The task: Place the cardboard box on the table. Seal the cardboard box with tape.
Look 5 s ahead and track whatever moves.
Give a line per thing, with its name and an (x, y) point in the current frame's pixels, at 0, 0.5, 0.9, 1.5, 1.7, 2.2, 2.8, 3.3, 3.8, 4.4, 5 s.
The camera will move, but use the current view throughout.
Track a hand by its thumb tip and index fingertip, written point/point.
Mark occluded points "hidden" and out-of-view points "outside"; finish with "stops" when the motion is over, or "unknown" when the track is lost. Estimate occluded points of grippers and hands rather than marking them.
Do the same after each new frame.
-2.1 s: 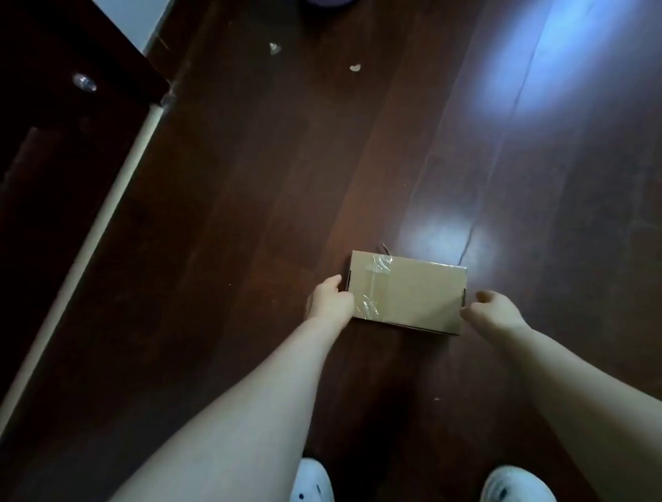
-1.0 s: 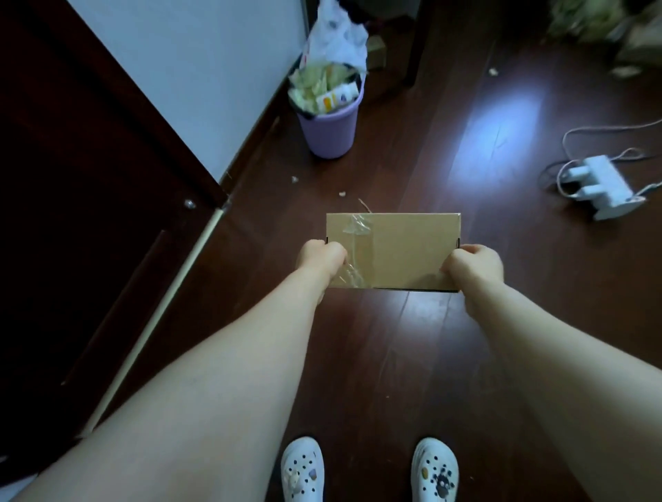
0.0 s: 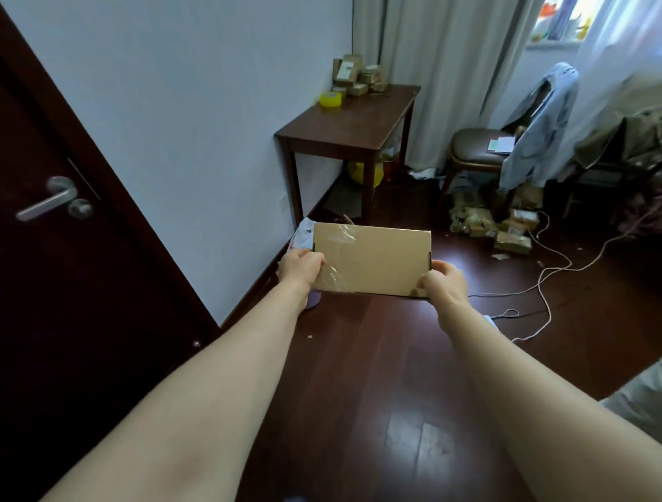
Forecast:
flat cardboard box with shipping label: (371, 260) (383, 190) (399, 154) (429, 114) (429, 105) (417, 88) (428, 80) (413, 66) (385, 63) (374, 58) (377, 67)
left hand: (322, 261)/(323, 259) (345, 193)/(345, 191) (365, 159)/(365, 154) (400, 114)/(400, 110) (402, 102)/(397, 98) (393, 79)/(393, 78) (407, 70)/(406, 73) (390, 57)/(394, 59) (369, 62)/(368, 66) (364, 56)/(364, 57) (375, 67)/(373, 72)
right hand: (420, 285)/(419, 265) (424, 207)/(418, 204) (434, 169)/(432, 163) (457, 122)/(459, 118) (457, 115)/(455, 113) (440, 89)/(443, 89) (448, 73)/(447, 78) (430, 60)/(428, 65) (404, 61)/(397, 59) (375, 50)/(376, 54) (375, 61)/(373, 66)

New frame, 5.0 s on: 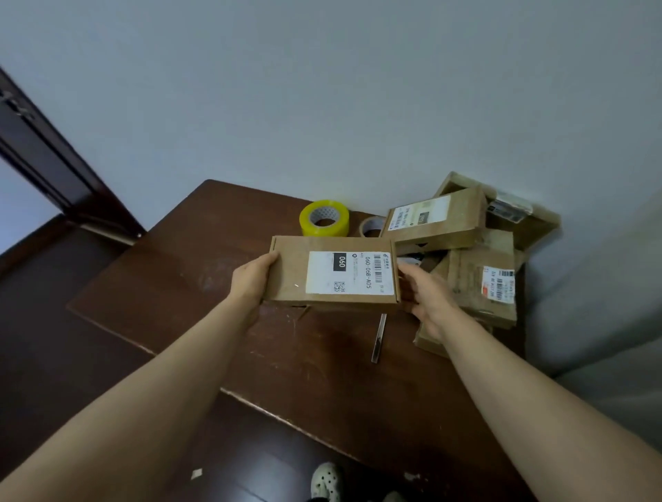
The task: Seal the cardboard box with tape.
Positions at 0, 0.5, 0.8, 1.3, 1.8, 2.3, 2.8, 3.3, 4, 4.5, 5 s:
flat cardboard box with shipping label: (332, 271) (314, 288) (313, 289) (321, 285) (317, 289) (333, 285) (310, 311) stops
left hand: (278, 255)/(279, 262) (248, 271)/(257, 282) (229, 267)/(250, 288) (252, 264)/(259, 274) (253, 264)/(279, 284) (276, 262)/(286, 264) (255, 325)/(251, 300) (281, 295)/(251, 292) (280, 296)/(259, 291) (275, 296)/(260, 292) (291, 292)/(253, 290)
right hand: (396, 265)/(389, 268) (361, 257)/(359, 263) (363, 260)/(364, 276) (374, 268)/(367, 279) (367, 253)/(365, 270) (375, 281)/(363, 292) (352, 315)/(348, 280) (336, 283)/(339, 276) (338, 290)/(342, 283) stops

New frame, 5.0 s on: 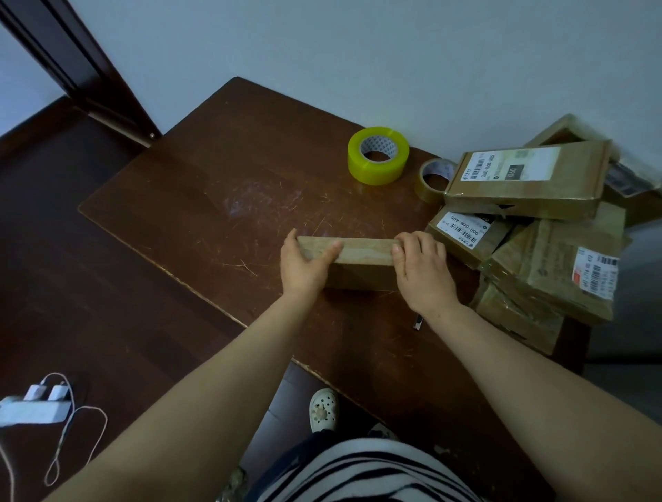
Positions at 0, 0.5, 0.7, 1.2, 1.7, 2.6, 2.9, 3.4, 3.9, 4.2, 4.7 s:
flat cardboard box with shipping label: (353, 262) (353, 260) (353, 261) (352, 260) (352, 260) (374, 247) (370, 255) stops
brown packing tape roll: (437, 180) (437, 180) (437, 180) (437, 180) (437, 180) (437, 180) (437, 180) (437, 180) (437, 180) (438, 174) (415, 122)
yellow tape roll: (378, 155) (378, 155) (378, 155) (378, 155) (378, 155) (378, 155) (378, 155) (376, 144) (367, 147) (376, 159) (376, 159)
left hand: (339, 239)/(292, 227) (318, 235)/(299, 228) (344, 237)/(301, 229) (320, 230)/(297, 228) (326, 244)/(292, 210) (405, 230)/(387, 191) (378, 201)/(365, 182) (348, 176)/(349, 172) (335, 172)/(335, 168) (348, 180)/(345, 175) (364, 153)/(365, 144)
right hand: (396, 245)/(398, 237) (395, 245)/(397, 238) (397, 246)/(399, 238) (396, 245)/(398, 237) (397, 244)/(395, 237) (494, 242)/(488, 230) (474, 194)/(465, 188) (404, 170)/(393, 147) (374, 187)/(373, 171) (402, 183)/(423, 155) (417, 124)/(414, 127)

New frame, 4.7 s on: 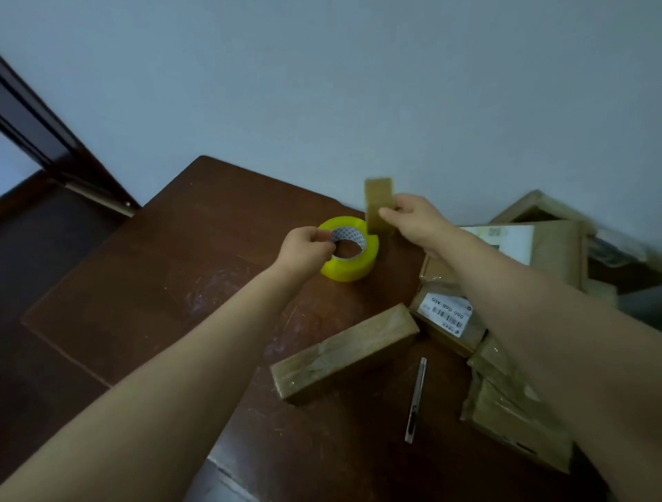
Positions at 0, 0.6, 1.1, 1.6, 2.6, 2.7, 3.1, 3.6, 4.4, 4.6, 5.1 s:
brown packing tape roll: (380, 205) (464, 273) (513, 332) (459, 375) (417, 401) (421, 410) (415, 319) (396, 355) (339, 418) stops
left hand: (327, 249)/(328, 235) (447, 292)/(459, 273) (513, 341)/(518, 289) (393, 303)/(399, 333) (348, 387)/(415, 334) (370, 381)/(409, 359) (360, 300)/(359, 314) (309, 317)/(309, 335) (303, 331)/(306, 337) (306, 334)/(308, 344) (334, 343)/(331, 330)
right hand: (381, 212)/(379, 212) (458, 325)/(469, 293) (493, 388)/(500, 361) (496, 393)/(474, 400) (418, 342)/(411, 379) (416, 345)/(418, 387) (490, 307)/(410, 289) (389, 332)/(395, 358) (344, 397)/(330, 422) (345, 405)/(331, 423) (347, 410)/(332, 429)

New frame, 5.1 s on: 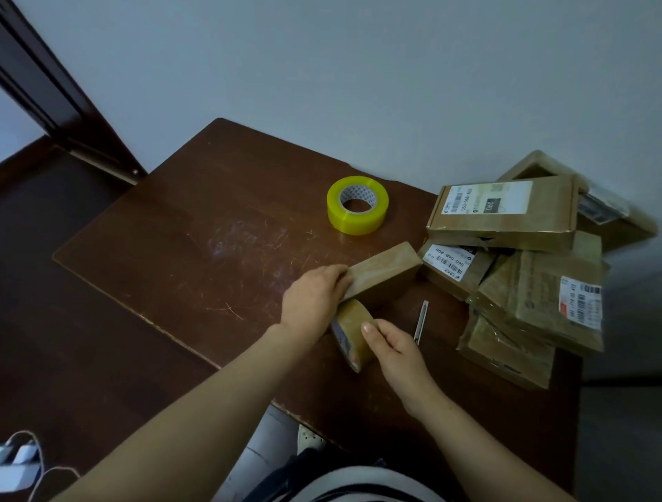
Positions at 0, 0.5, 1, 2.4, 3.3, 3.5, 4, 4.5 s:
flat cardboard box with shipping label: (363, 281) (364, 281) (363, 282) (338, 290) (343, 298) (346, 308) (342, 305) (339, 305)
brown packing tape roll: (355, 334) (353, 334) (352, 333) (294, 269) (337, 387) (337, 386) (331, 393) (334, 396)
left hand: (351, 271)/(348, 264) (358, 267)/(332, 291) (352, 261)/(337, 278) (313, 342)/(265, 259) (313, 348)/(292, 263) (325, 283)/(295, 258) (343, 298)/(331, 261) (316, 322)/(323, 298)
right hand: (361, 325)/(348, 340) (361, 325)/(348, 339) (362, 326)/(351, 339) (291, 250)/(287, 272) (313, 347)/(323, 364) (316, 347)/(324, 361) (314, 352)/(323, 370) (317, 368)/(315, 383)

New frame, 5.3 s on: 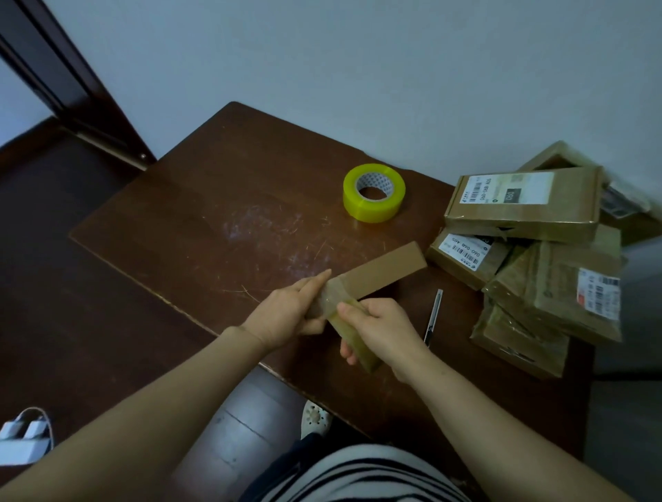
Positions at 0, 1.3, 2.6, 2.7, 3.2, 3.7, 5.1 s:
flat cardboard box with shipping label: (363, 284) (357, 262) (353, 285) (355, 289) (355, 288) (352, 284) (362, 280)
brown packing tape roll: (355, 335) (347, 315) (345, 353) (350, 358) (355, 377) (354, 377) (360, 335)
left hand: (325, 320)/(328, 264) (332, 228)/(333, 220) (326, 339)/(296, 255) (327, 339)/(299, 255) (320, 343)/(302, 257) (365, 278)/(339, 242) (329, 332)/(321, 263)
right hand: (337, 303)/(333, 327) (332, 285)/(329, 308) (337, 317)/(334, 344) (343, 326)/(341, 356) (338, 334)/(347, 347) (338, 331)/(345, 337) (344, 300)/(344, 322)

